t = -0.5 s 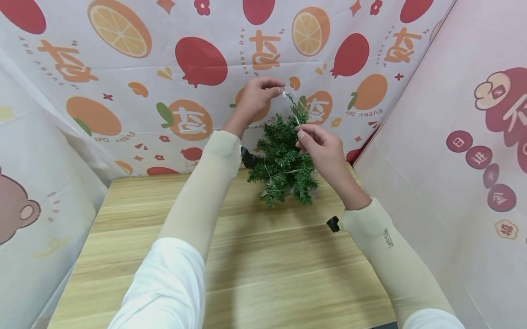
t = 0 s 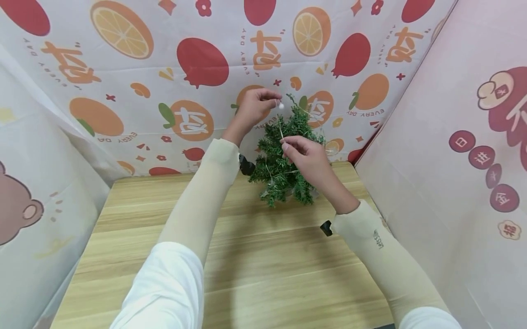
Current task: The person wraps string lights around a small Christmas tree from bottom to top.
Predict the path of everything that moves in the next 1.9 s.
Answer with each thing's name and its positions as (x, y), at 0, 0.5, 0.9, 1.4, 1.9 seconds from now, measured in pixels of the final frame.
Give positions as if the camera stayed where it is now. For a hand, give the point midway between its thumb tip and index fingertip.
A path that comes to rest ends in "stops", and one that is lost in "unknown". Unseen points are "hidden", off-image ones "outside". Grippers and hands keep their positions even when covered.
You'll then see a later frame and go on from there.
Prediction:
string lights: (280, 128) (282, 138) (289, 137) (295, 131) (298, 138)
left hand: (267, 98) (263, 111) (261, 117) (260, 115) (272, 129)
right hand: (267, 143) (274, 154) (290, 152) (301, 141) (300, 148)

